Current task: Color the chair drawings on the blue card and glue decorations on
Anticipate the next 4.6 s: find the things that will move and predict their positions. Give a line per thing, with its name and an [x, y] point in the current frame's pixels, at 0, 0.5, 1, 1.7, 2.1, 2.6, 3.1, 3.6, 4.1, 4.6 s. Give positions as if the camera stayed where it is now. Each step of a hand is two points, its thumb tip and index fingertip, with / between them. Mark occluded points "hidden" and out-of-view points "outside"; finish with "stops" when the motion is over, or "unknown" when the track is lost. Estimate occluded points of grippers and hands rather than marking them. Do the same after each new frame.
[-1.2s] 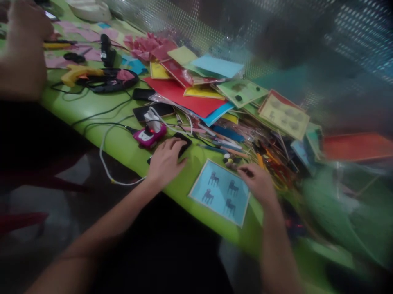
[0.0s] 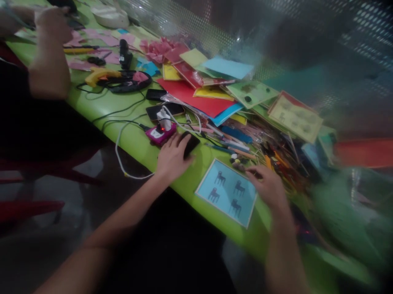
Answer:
left hand: [192, 155]/[190, 137] [216, 201]/[220, 188] [210, 202]/[220, 188] [215, 205]/[222, 188] [214, 205]/[222, 187] [216, 203]/[224, 180] [219, 189]/[225, 172] [218, 188]/[224, 172] [217, 182]/[222, 170] [218, 177]/[223, 167]
right hand: [247, 173]/[245, 172] [215, 166]/[210, 163] [170, 169]/[166, 172] [245, 171]/[246, 169] [258, 181]/[259, 180] [275, 193]/[276, 191] [277, 197]/[279, 196] [276, 197]/[277, 194] [274, 197]/[272, 193] [269, 193]/[266, 189]

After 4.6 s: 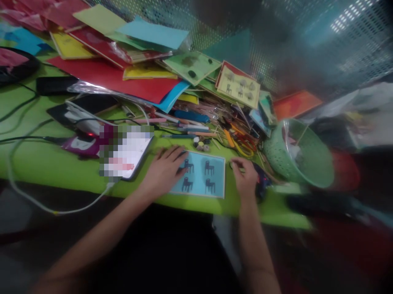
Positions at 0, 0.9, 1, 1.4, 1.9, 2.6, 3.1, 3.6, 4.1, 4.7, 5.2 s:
left hand: [186, 166]/[189, 155] [201, 143]/[203, 140] [202, 147]/[205, 143] [206, 151]/[208, 145] [206, 152]/[206, 152] [205, 154]/[206, 155] [205, 154]/[205, 155] [206, 154]/[205, 156] [205, 154]/[205, 156] [206, 154]/[205, 155] [203, 159]/[204, 158]
right hand: [234, 163]/[231, 160] [207, 149]/[208, 146] [209, 148]/[210, 144] [210, 147]/[208, 146] [208, 150]/[209, 160] stops

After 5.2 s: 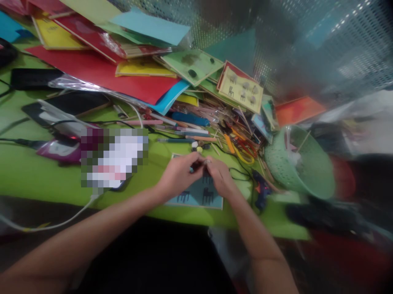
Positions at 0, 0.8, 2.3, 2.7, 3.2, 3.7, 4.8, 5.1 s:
small brown decoration with white back: [205, 161] [204, 161] [205, 160] [203, 158] [204, 159] [203, 156] [202, 155] [199, 155]
left hand: [202, 167]/[203, 166] [203, 165]/[204, 165] [205, 163]/[204, 166] [206, 160]/[202, 161] [204, 163]/[202, 162] [207, 157]/[202, 159] [203, 157]/[200, 155] [201, 157]/[197, 155]
right hand: [207, 161]/[209, 172] [207, 162]/[209, 172] [207, 162]/[211, 172] [210, 160]/[208, 162] [210, 162]/[210, 166] [213, 160]/[211, 162] [282, 214]/[279, 211] [259, 195]/[268, 197]

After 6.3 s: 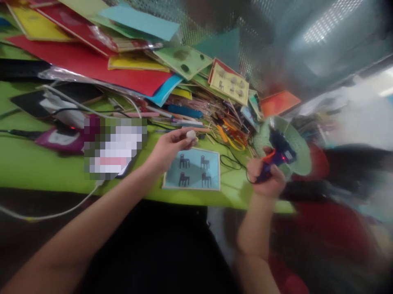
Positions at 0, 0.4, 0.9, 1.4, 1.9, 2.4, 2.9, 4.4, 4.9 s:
blue hot glue gun: [280, 152] [248, 139] [228, 150] [226, 150] [226, 149] [225, 149] [224, 150] [226, 149] [227, 149]
left hand: [196, 139]/[195, 131] [196, 139]/[194, 131] [197, 143]/[196, 135] [199, 145]/[197, 136] [199, 145]/[197, 136] [199, 146]/[197, 137] [199, 146]/[197, 137] [199, 144]/[197, 137] [198, 142]/[196, 136]
right hand: [271, 163]/[258, 152] [243, 151]/[233, 148] [227, 156]/[218, 158] [225, 157]/[217, 162] [224, 157]/[218, 163] stops

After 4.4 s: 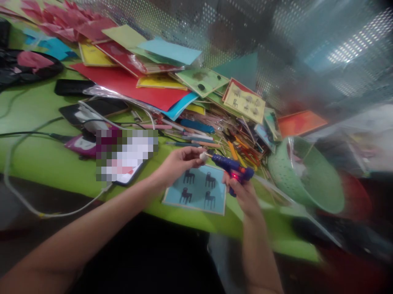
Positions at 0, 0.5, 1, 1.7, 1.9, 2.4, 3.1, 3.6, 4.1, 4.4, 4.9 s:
blue hot glue gun: [235, 169] [236, 169] [233, 171] [236, 169] [234, 170] [234, 170] [236, 169] [244, 167] [255, 168] stops
small brown decoration with white back: [203, 156] [203, 155] [203, 154] [203, 154] [203, 153] [202, 154] [202, 154] [200, 150] [191, 167] [192, 176] [191, 176]
left hand: [205, 161]/[205, 152] [205, 158]/[204, 151] [205, 159]/[204, 152] [204, 156]/[203, 150] [204, 157]/[204, 151] [205, 159]/[205, 151] [205, 157]/[204, 150] [201, 153]/[201, 147] [191, 169]/[192, 161] [190, 176]/[193, 173] [187, 177]/[194, 174]
right hand: [230, 179]/[227, 184] [231, 179]/[227, 184] [230, 180]/[226, 186] [231, 179]/[228, 185] [230, 180]/[227, 185] [230, 179]/[227, 185] [232, 179]/[228, 184] [243, 176]/[232, 185] [259, 178]/[240, 185] stops

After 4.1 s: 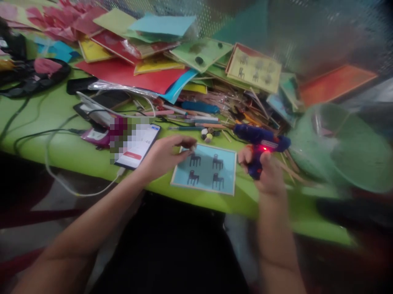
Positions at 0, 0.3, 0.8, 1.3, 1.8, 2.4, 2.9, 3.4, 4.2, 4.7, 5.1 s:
blue hot glue gun: [263, 141] [264, 141] [263, 142] [263, 141] [263, 140] [274, 139] [274, 138] [254, 143] [299, 170] [286, 184] [282, 177]
small brown decoration with white back: [193, 148] [195, 157] stops
small dark round decoration: [203, 137] [203, 137] [203, 137] [203, 137] [203, 137] [205, 133] [205, 130] [206, 125] [210, 132] [215, 135] [211, 136]
left hand: [194, 150]/[195, 143] [195, 158]/[198, 155] [192, 160]/[200, 156] [188, 160]/[199, 153] [192, 166]/[199, 158] [201, 137]/[204, 134] [203, 133]/[205, 128] [205, 125]/[206, 122] [207, 133]/[210, 129] [210, 135]/[211, 132] [211, 135]/[212, 132]
right hand: [267, 152]/[248, 162] [267, 152]/[247, 163] [267, 152]/[247, 162] [266, 152]/[247, 163] [267, 152]/[247, 161] [275, 149]/[251, 160] [274, 150]/[250, 161] [252, 153]/[238, 160] [292, 174]/[280, 177] [292, 183]/[286, 194] [231, 145]/[232, 148]

